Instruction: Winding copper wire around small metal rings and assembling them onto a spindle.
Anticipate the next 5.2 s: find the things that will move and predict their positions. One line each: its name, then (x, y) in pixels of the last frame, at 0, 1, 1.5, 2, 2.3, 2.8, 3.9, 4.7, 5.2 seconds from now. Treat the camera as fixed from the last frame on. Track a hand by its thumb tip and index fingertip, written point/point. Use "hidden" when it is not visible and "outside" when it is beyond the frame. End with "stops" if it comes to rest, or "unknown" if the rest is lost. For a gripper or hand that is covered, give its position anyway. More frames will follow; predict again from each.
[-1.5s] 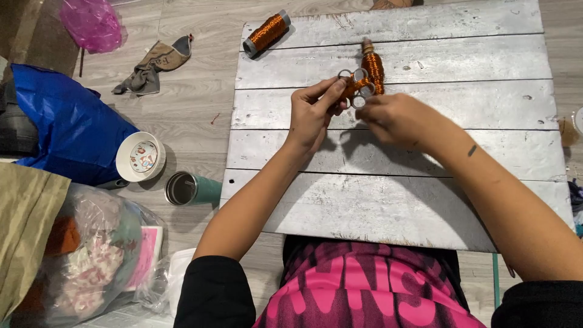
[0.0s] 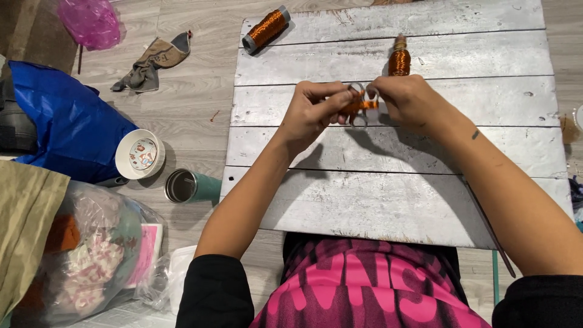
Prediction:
flower-shaped metal ring cluster wound with copper wire: (358, 105) (338, 71) (337, 66) (347, 74) (351, 84) (353, 95) (349, 100) stops
left hand: (351, 94)/(358, 87) (329, 70)/(332, 70) (330, 64)/(329, 65) (339, 68)/(339, 70) (348, 80)/(348, 77) (351, 92)/(353, 84) (347, 109)/(356, 82) (343, 99)/(344, 93) (345, 100)/(349, 73)
right hand: (378, 87)/(372, 95) (357, 111)/(364, 115) (357, 104)/(361, 109) (358, 96)/(357, 96) (359, 86)/(356, 85) (364, 89)/(362, 83) (371, 102)/(370, 99) (366, 103)/(368, 99) (366, 107)/(367, 102)

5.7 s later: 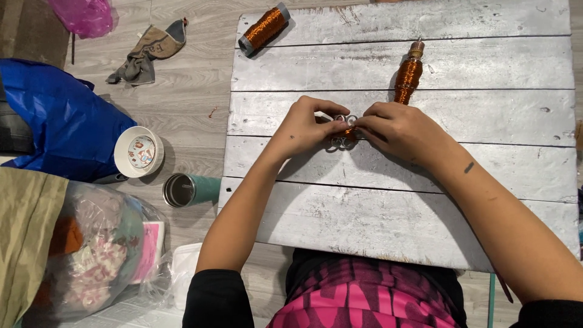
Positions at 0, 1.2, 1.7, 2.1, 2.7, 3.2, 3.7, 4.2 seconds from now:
flower-shaped metal ring cluster wound with copper wire: (344, 133) (337, 127) (339, 132) (339, 129) (336, 114) (281, 90) (255, 85) (277, 101)
tapered spindle of copper wire: (408, 76) (408, 76) (408, 76) (413, 71) (436, 70) (473, 68) (498, 65) (497, 66)
left hand: (347, 129)/(349, 115) (339, 122)/(341, 123) (344, 130)/(346, 130) (344, 134)/(341, 130) (345, 119)/(342, 116) (295, 97)/(295, 90) (257, 93)/(264, 82) (257, 101)/(266, 97)
right hand: (363, 129)/(362, 125) (371, 122)/(366, 124) (371, 120)/(363, 121) (387, 112)/(371, 88) (440, 84)/(434, 57) (485, 84)/(479, 40) (505, 79)/(503, 38) (501, 82)/(500, 51)

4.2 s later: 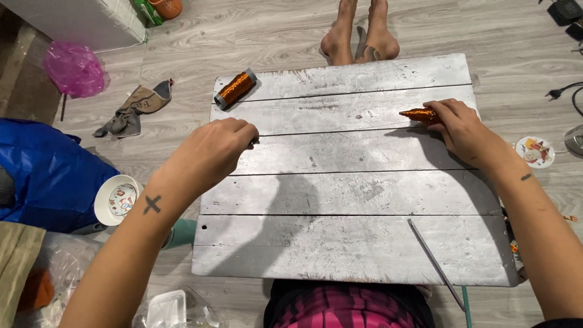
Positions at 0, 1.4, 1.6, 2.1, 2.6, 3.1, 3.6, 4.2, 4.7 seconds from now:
flower-shaped metal ring cluster wound with copper wire: (254, 141) (155, 121) (120, 113) (193, 160) (240, 166) (191, 148) (155, 135) (126, 128) (104, 128)
tapered spindle of copper wire: (428, 115) (449, 103) (445, 112) (457, 117) stops
left hand: (238, 141)/(246, 138) (135, 127)/(145, 114) (95, 114)/(105, 103) (166, 161)/(185, 153) (215, 173)/(225, 158) (183, 151)/(190, 150) (136, 137)/(150, 131) (117, 133)/(121, 124) (86, 133)/(92, 124)
right hand: (433, 126)/(427, 104) (449, 114)/(456, 89) (456, 118)/(449, 94) (398, 138)/(378, 89) (243, 166)/(267, 167) (309, 120)/(294, 123) (342, 106)/(339, 107) (388, 98)/(387, 95) (385, 107)/(384, 103)

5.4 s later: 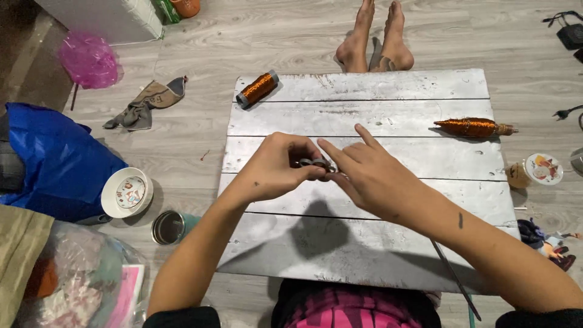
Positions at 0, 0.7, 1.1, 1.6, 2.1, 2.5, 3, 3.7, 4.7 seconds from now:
flower-shaped metal ring cluster wound with copper wire: (316, 165) (357, 178) (348, 145) (343, 146) (340, 143) (356, 161) (366, 172) (340, 144) (363, 169)
left hand: (319, 174)/(318, 171) (354, 174)/(357, 170) (341, 147)/(339, 139) (336, 143)/(336, 139) (332, 139)/(332, 136) (354, 160)/(352, 151) (360, 173)/(359, 162) (333, 139)/(333, 135) (360, 170)/(361, 162)
right hand: (334, 178)/(323, 139) (376, 150)/(367, 150) (353, 180)/(348, 181) (367, 177)/(350, 176) (367, 181)/(347, 175) (379, 169)/(360, 164) (373, 166)/(366, 166) (363, 180)/(349, 179) (383, 152)/(367, 148)

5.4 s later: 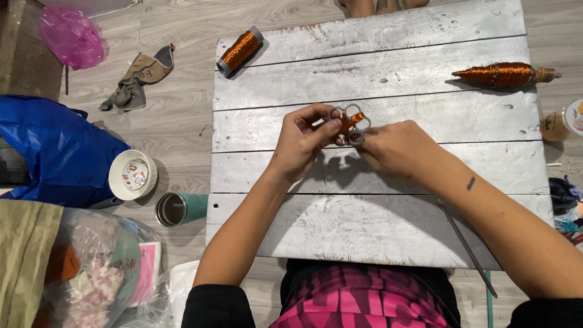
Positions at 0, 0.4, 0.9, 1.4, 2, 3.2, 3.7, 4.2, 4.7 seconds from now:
flower-shaped metal ring cluster wound with copper wire: (349, 124) (339, 115) (359, 136) (372, 149) (349, 125) (356, 135) (368, 145) (352, 130) (350, 125)
left hand: (340, 119)/(339, 114) (332, 112)/(331, 106) (357, 132)/(355, 126) (366, 149)/(366, 141) (341, 121)/(340, 114) (354, 133)/(353, 126) (361, 145)/(362, 138) (343, 128)/(342, 121) (344, 123)/(341, 119)
right hand: (363, 146)/(367, 150) (358, 149)/(356, 151) (379, 122)/(371, 124) (386, 103)/(376, 105) (364, 139)/(371, 146) (372, 127)/(366, 130) (382, 110)/(372, 110) (369, 145)/(374, 146) (366, 142)/(363, 147)

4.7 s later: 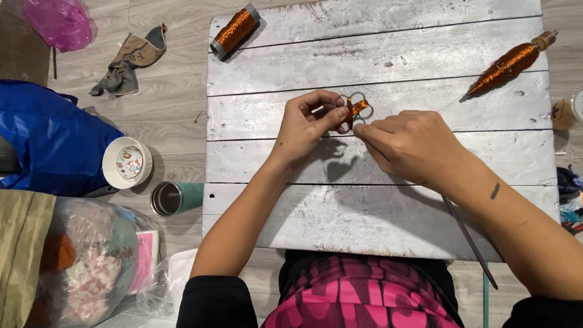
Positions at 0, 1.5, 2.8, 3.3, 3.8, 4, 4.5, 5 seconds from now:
flower-shaped metal ring cluster wound with copper wire: (353, 111) (299, 83) (317, 106) (300, 86) (317, 104) (305, 89) (323, 102) (304, 86)
left hand: (345, 109)/(342, 104) (289, 81)/(289, 76) (312, 111)/(311, 102) (294, 83)/(291, 79) (310, 101)/(309, 96) (299, 86)/(297, 80) (318, 107)/(314, 102) (299, 84)/(297, 79)
right hand: (369, 129)/(366, 134) (331, 124)/(329, 131) (336, 70)/(324, 73) (332, 135)/(326, 134) (330, 55)/(316, 63) (325, 121)/(315, 123) (336, 53)/(323, 57) (337, 129)/(332, 130)

